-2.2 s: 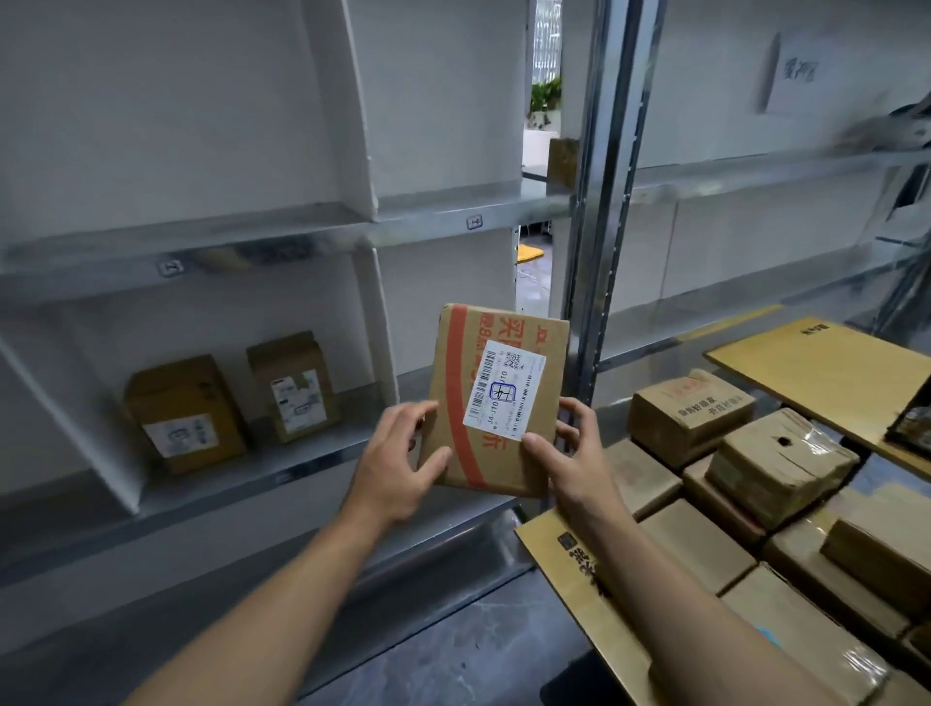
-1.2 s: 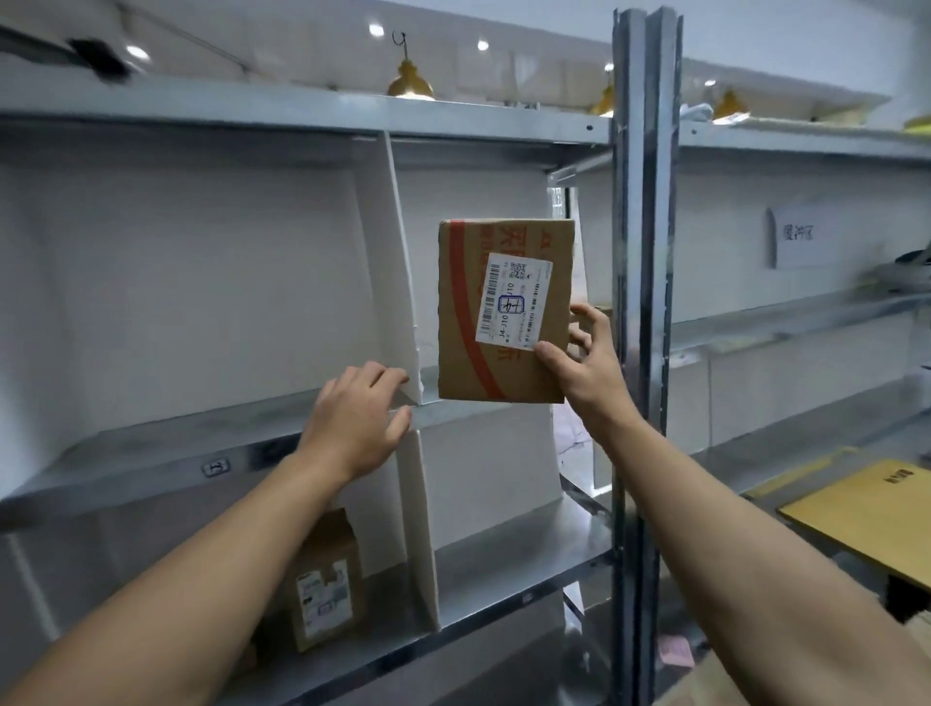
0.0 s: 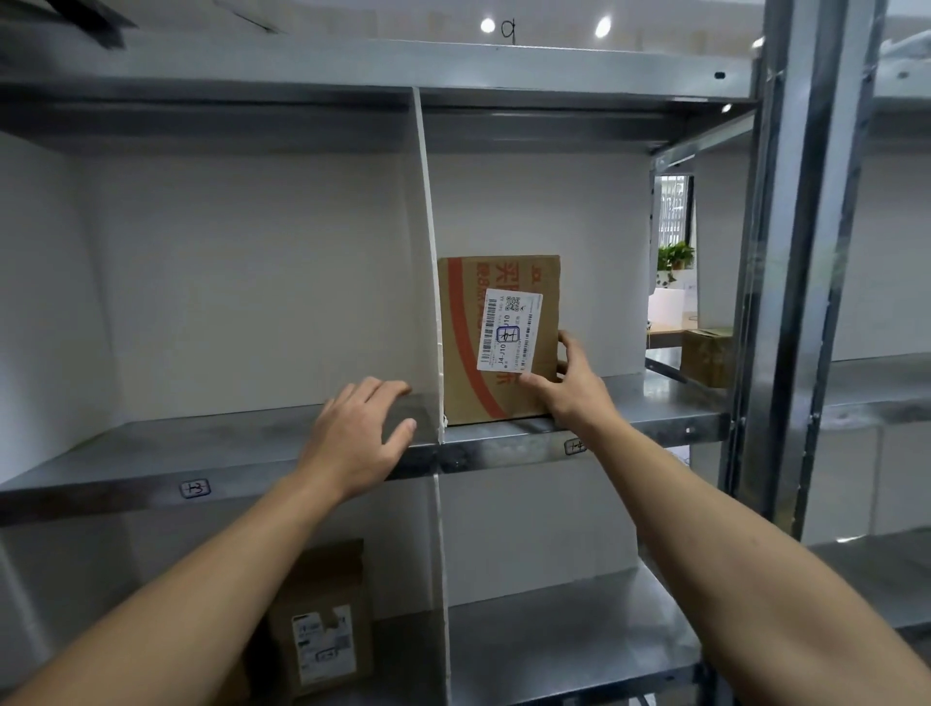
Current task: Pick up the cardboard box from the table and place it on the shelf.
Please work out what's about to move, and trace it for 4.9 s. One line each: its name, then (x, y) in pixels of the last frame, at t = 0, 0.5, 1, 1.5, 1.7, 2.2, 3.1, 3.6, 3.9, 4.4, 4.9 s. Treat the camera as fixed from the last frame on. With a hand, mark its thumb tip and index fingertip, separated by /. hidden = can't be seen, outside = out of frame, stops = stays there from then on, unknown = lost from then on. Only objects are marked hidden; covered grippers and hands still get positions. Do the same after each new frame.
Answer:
left hand: (410, 420)/(403, 394) (415, 491)/(422, 455) outside outside unknown
right hand: (522, 371)/(555, 329) (562, 474)/(579, 446) outside unknown

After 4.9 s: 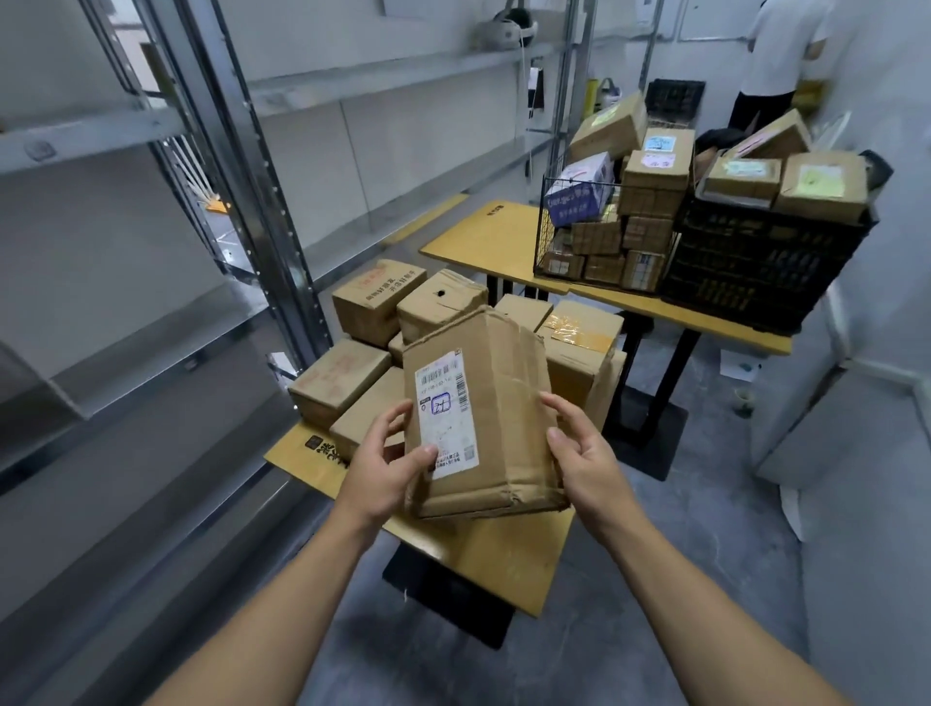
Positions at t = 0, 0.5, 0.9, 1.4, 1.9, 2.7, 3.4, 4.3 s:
large cardboard box with white label: (480, 416) (395, 425) (318, 408) (132, 301) outside (94, 286) outside hidden
left hand: (439, 447)/(415, 400) (371, 456)/(337, 411) (291, 447)/(252, 405) (67, 344)/(30, 298) outside outside outside unknown
right hand: (545, 425)/(532, 395) (442, 425)/(461, 387) (346, 429)/(382, 374) (177, 328)/(222, 283) (30, 258)/(82, 212) (128, 307)/(141, 270) outside unknown

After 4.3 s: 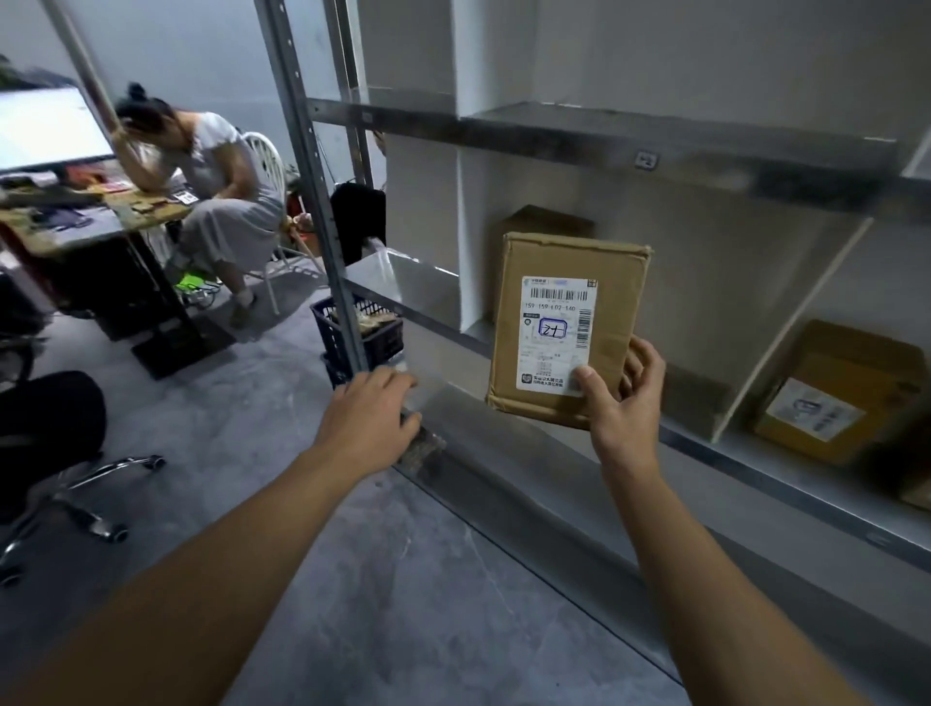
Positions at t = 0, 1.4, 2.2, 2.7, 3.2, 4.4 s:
large cardboard box with white label: (567, 330) (400, 210) (392, 231) (389, 233) (394, 229) hidden
left hand: (418, 407)/(414, 374) (333, 261)/(341, 249) (328, 261)/(338, 252) (329, 267)/(338, 258) (329, 262)/(338, 253) (504, 445)/(548, 436)
right hand: (578, 366)/(626, 335) (399, 230)/(430, 217) (383, 245)/(416, 242) (381, 256)/(412, 248) (387, 252)/(421, 246) (511, 593)/(557, 626)

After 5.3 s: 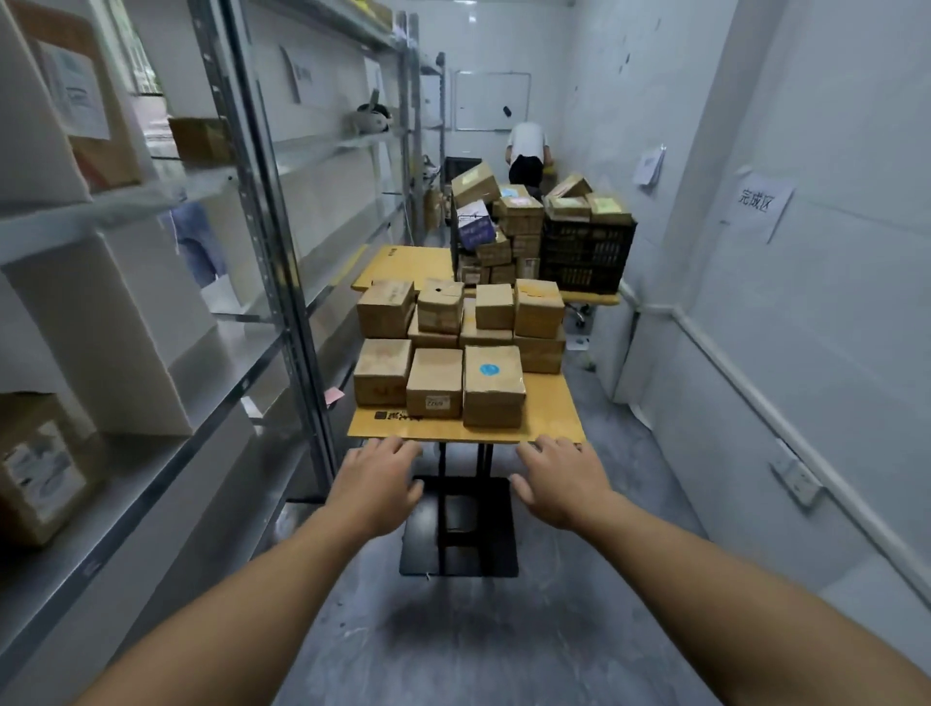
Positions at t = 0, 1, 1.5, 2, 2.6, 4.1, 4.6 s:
cardboard box with round blue sticker: (493, 384) (493, 384) (496, 378) (500, 351) (485, 331) (415, 342) (354, 395)
left hand: (425, 474)/(424, 442) (482, 376)/(477, 366) (483, 375)/(478, 368) (474, 348)/(468, 344) (484, 331)/(470, 315) (418, 360)/(399, 343) (354, 419)/(330, 402)
right hand: (513, 473)/(523, 456) (515, 377)/(517, 370) (509, 374)/(517, 365) (522, 351)/(528, 337) (509, 316)/(510, 319) (439, 344)/(446, 322) (389, 404)/(393, 371)

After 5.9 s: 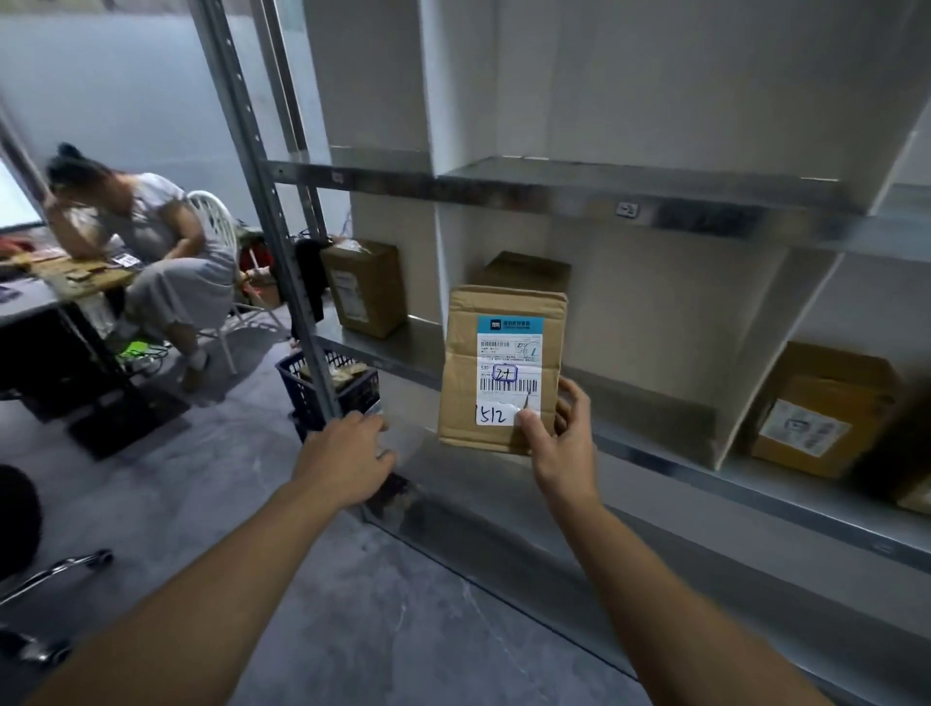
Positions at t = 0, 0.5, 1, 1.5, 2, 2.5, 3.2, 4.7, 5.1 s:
cardboard box with round blue sticker: (503, 371) (382, 317) (354, 301) (396, 283) (417, 296) (422, 299) (426, 304) hidden hidden
left hand: (396, 446)/(387, 418) (314, 398)/(306, 382) (281, 352)/(284, 340) (328, 326)/(337, 317) (347, 324)/(357, 316) (347, 327)/(356, 321) (339, 337)/(348, 332) outside outside
right hand: (524, 409)/(557, 376) (408, 348)/(428, 316) (363, 328)/(386, 306) (396, 308)/(418, 292) (416, 317)/(445, 309) (414, 327)/(444, 309) (417, 335)/(450, 325) outside outside

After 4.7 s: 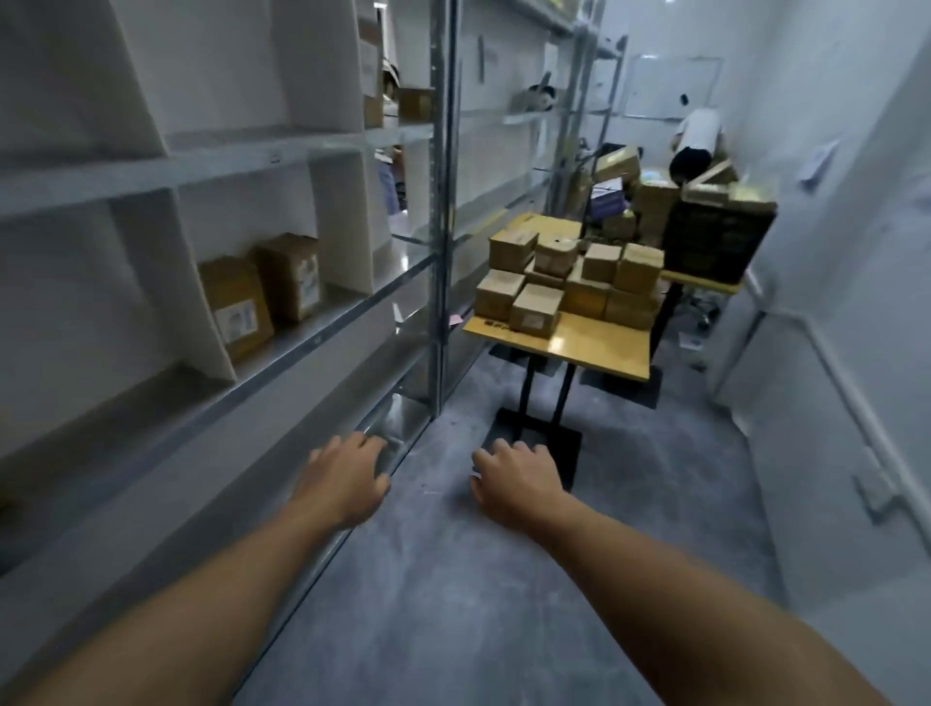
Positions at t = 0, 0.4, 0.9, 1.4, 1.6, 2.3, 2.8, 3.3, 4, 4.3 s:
small cardboard box with white label: (537, 309) (537, 309) (537, 309) (537, 309) (537, 309) (542, 308) (552, 292) (552, 272) (543, 263) (543, 255)
left hand: (386, 469)/(384, 440) (499, 398)/(496, 377) (509, 316)/(508, 306) (523, 297)/(521, 291) (527, 291)/(523, 288) (530, 305)/(528, 303) (533, 287)/(529, 280) (547, 269)/(538, 264) (538, 267)/(526, 262) (543, 261)/(529, 251)
right hand: (471, 471)/(484, 463) (566, 409)/(576, 407) (557, 323)/(564, 324) (555, 300)/(558, 300) (556, 299)/(558, 301) (550, 305)/(554, 303) (566, 292)/(569, 288) (568, 278)/(568, 271) (570, 266)/(570, 255) (573, 257)/(570, 248)

